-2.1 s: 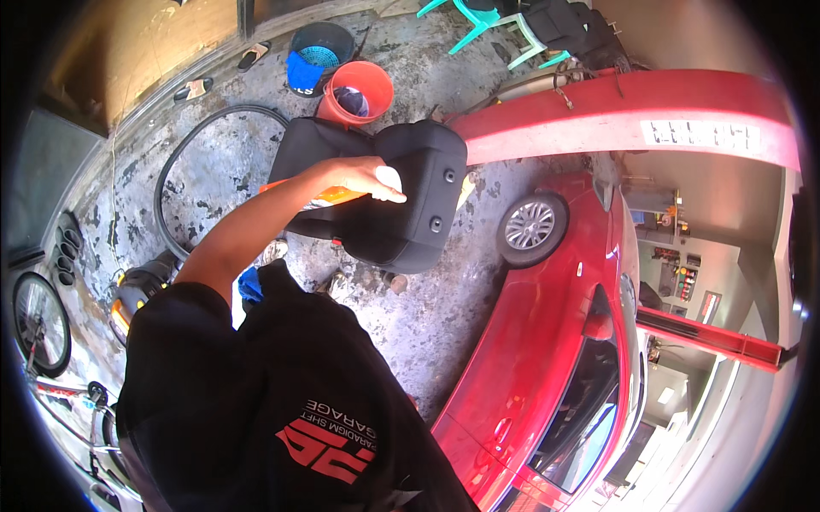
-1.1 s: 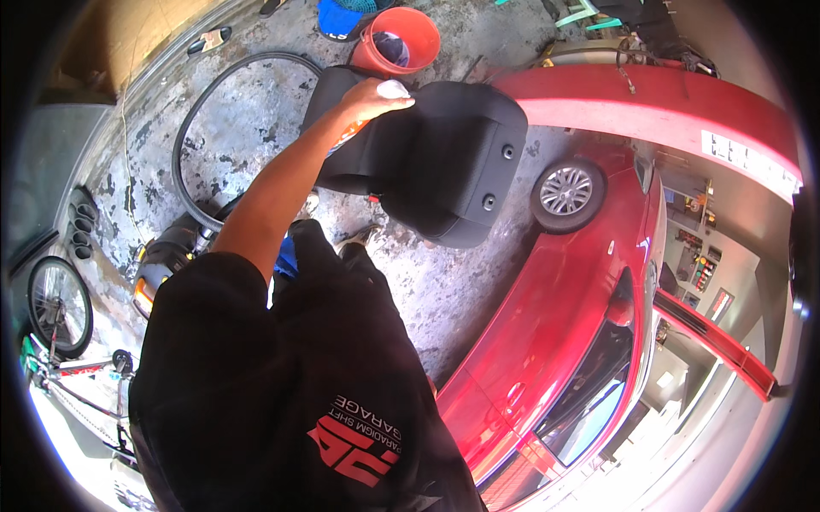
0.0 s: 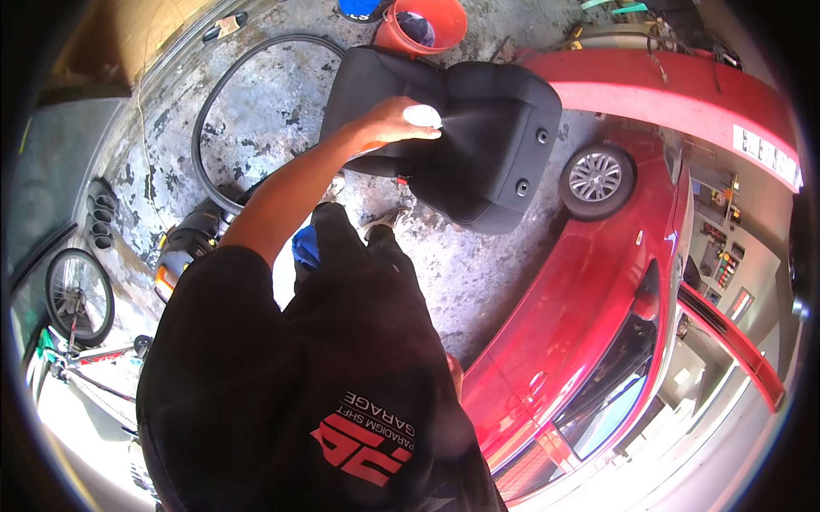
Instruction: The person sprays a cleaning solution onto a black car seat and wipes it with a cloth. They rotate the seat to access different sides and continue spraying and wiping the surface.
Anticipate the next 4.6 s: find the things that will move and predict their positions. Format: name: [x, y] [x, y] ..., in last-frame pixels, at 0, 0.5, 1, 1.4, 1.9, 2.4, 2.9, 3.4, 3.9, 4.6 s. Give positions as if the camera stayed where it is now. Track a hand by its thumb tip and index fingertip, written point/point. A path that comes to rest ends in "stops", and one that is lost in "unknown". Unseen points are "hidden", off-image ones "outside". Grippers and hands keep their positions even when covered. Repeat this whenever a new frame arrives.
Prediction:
orange spray bottle: [382, 137] [378, 183] [384, 212] [352, 189] [355, 140] [343, 164] [377, 173] [297, 189] [274, 186] [294, 146]
left hand: [437, 137]/[432, 127] [430, 210]/[433, 195] [442, 262]/[452, 248] [379, 154]/[386, 136] [313, 52]/[387, 83] [398, 168]/[401, 160] [396, 188]/[389, 171] [366, 189]/[360, 168] [338, 181]/[335, 164] [305, 153]/[301, 138]
right hand: [442, 357]/[443, 353] [441, 361]/[445, 357] [443, 351]/[443, 345] [455, 333]/[458, 329] [436, 314]/[437, 310] [430, 336]/[427, 327] [447, 340]/[451, 335] [450, 336]/[454, 332] stops

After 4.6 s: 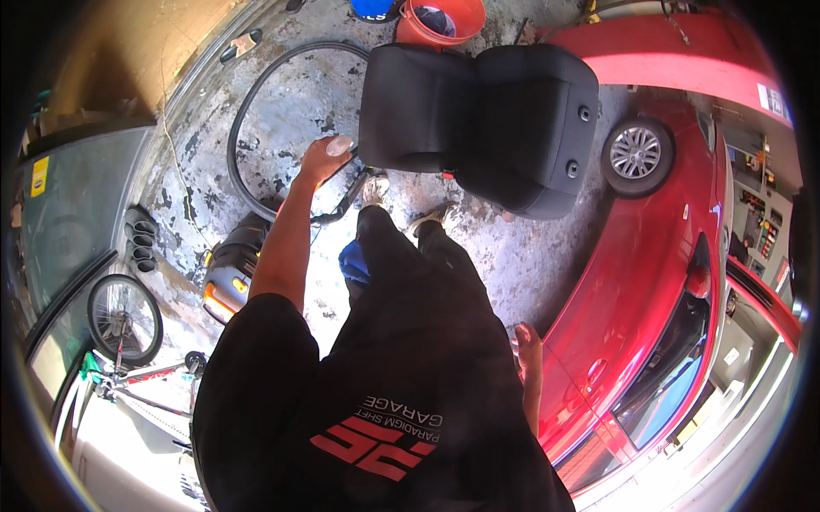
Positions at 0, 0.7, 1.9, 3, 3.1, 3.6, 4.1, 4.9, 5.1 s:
orange spray bottle: [334, 150] [308, 152] [390, 97] [317, 155] [322, 153] [478, 107] [473, 74] [510, 101] [454, 107]
left hand: [347, 156]/[341, 142] [362, 111]/[350, 101] [406, 104]/[399, 91] [361, 150]/[355, 138] [367, 148]/[365, 135] [492, 118]/[492, 102] [498, 79]/[493, 64] [519, 115]/[515, 100] [513, 118]/[510, 104]
right hand: [516, 327]/[520, 323] [452, 273]/[456, 264] [442, 260]/[444, 259] [456, 253]/[455, 251] [455, 252]/[455, 250] [452, 255]/[452, 253] [456, 251]/[456, 249] [461, 246]/[460, 244] [461, 247]/[461, 245]

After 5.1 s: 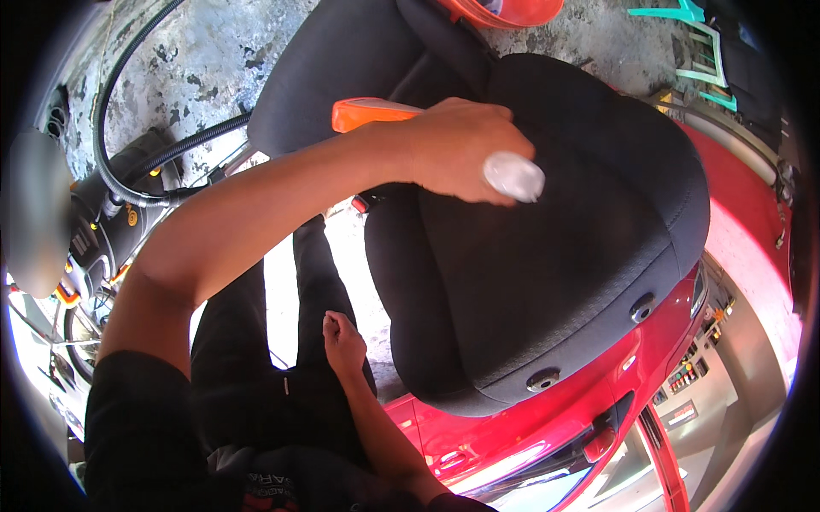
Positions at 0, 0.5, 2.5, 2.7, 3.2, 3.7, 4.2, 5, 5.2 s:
orange spray bottle: [397, 123] [347, 128] [271, 210] [248, 216] [327, 229] [383, 203] [369, 199] [355, 167] [331, 154]
left hand: [506, 215]/[518, 181] [450, 189]/[456, 164] [340, 233]/[340, 211] [313, 270]/[313, 233] [333, 297]/[342, 188] [358, 250]/[373, 190] [349, 237]/[363, 181] [341, 211]/[344, 145] [326, 196]/[325, 132]
right hand: [328, 319]/[330, 314] [330, 312]/[333, 303] [557, 381]/[595, 365] [385, 328]/[443, 321] [282, 229]/[345, 204] [421, 160]/[432, 165] [411, 155]/[423, 161] [389, 112]/[400, 116] [358, 94]/[376, 94]

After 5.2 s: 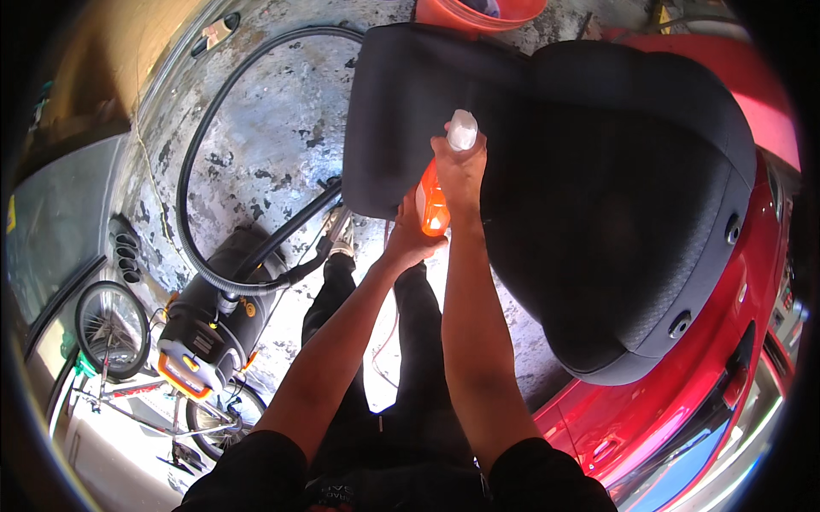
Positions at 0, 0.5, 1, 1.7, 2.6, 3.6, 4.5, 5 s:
orange spray bottle: [434, 198] [373, 205] [364, 267] [397, 275] [411, 308] [435, 300] [462, 278] [424, 245]
left hand: [442, 236]/[419, 181] [402, 244]/[371, 196] [382, 314]/[361, 272] [414, 319]/[394, 269] [409, 346]/[403, 297] [425, 335]/[427, 288] [459, 316]/[448, 258] [449, 286]/[418, 230]
right hand: [437, 138]/[450, 133] [362, 157]/[383, 139] [350, 236]/[368, 219] [395, 232]/[417, 216] [421, 271]/[434, 268] [459, 267]/[470, 264] [483, 232]/[500, 227] [420, 183]/[440, 174]

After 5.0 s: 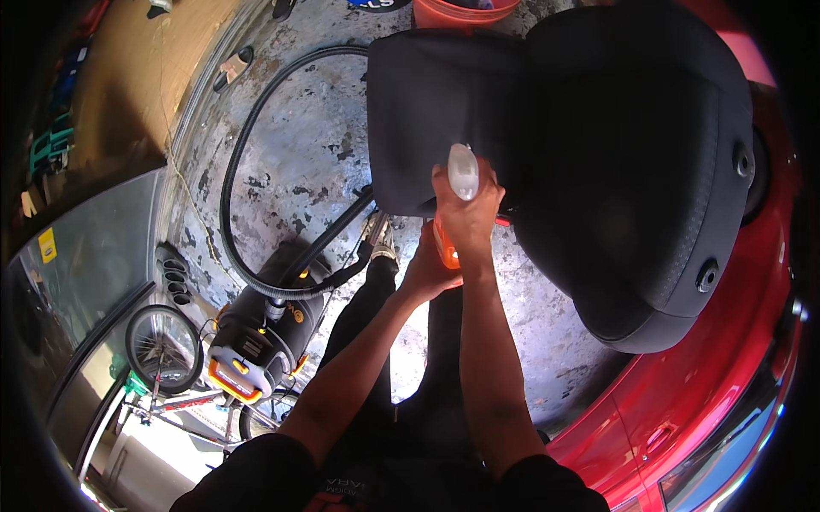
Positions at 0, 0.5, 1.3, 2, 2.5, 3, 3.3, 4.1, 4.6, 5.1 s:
orange spray bottle: [448, 230] [398, 264] [441, 308] [458, 316] [367, 236] [309, 158] [303, 177] stops
left hand: [478, 269]/[444, 220] [430, 297]/[402, 262] [441, 343]/[441, 299] [438, 348]/[449, 301] [388, 246]/[371, 219] [316, 156]/[298, 150] [304, 175]/[292, 177] [301, 216]/[282, 194] [365, 273]/[352, 260] [358, 284]/[359, 294]
right hand: [433, 172]/[452, 162] [379, 214]/[396, 195] [458, 268]/[475, 268] [486, 283]/[489, 289] [339, 257]/[376, 207] [399, 298]/[401, 279] [407, 307]/[406, 289] [496, 316]/[498, 292] [597, 333]/[593, 328] [612, 330]/[606, 325]

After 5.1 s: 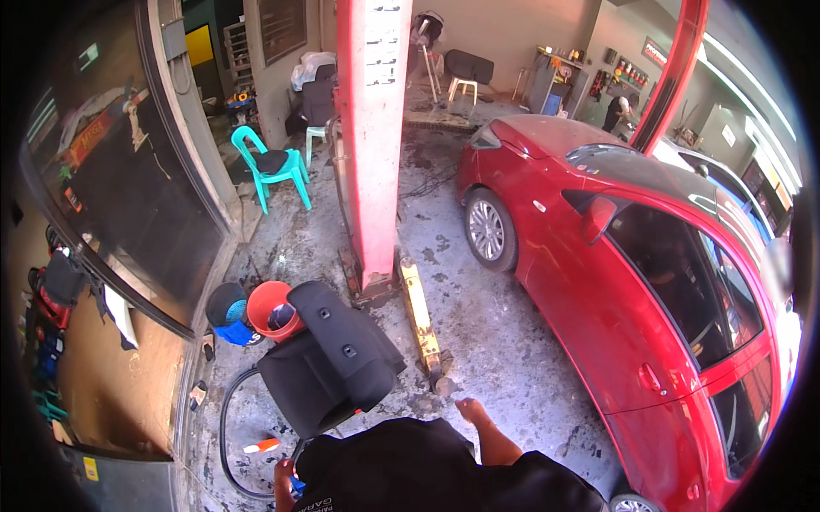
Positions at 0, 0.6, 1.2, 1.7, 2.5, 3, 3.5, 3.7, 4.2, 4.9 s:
left hand: [292, 458]/[296, 464] [261, 444]/[263, 444] [268, 425]/[270, 424] [306, 430]/[306, 428] [310, 463]/[306, 461] [356, 357]/[339, 336] [374, 357]/[357, 332] unknown
right hand: [453, 403]/[457, 405] [424, 420]/[430, 420] [446, 482]/[451, 483] outside [506, 468]/[507, 468] [519, 467]/[521, 468] [525, 470]/[534, 474] [526, 459]/[534, 463] [531, 436]/[549, 434] [595, 440]/[611, 443]

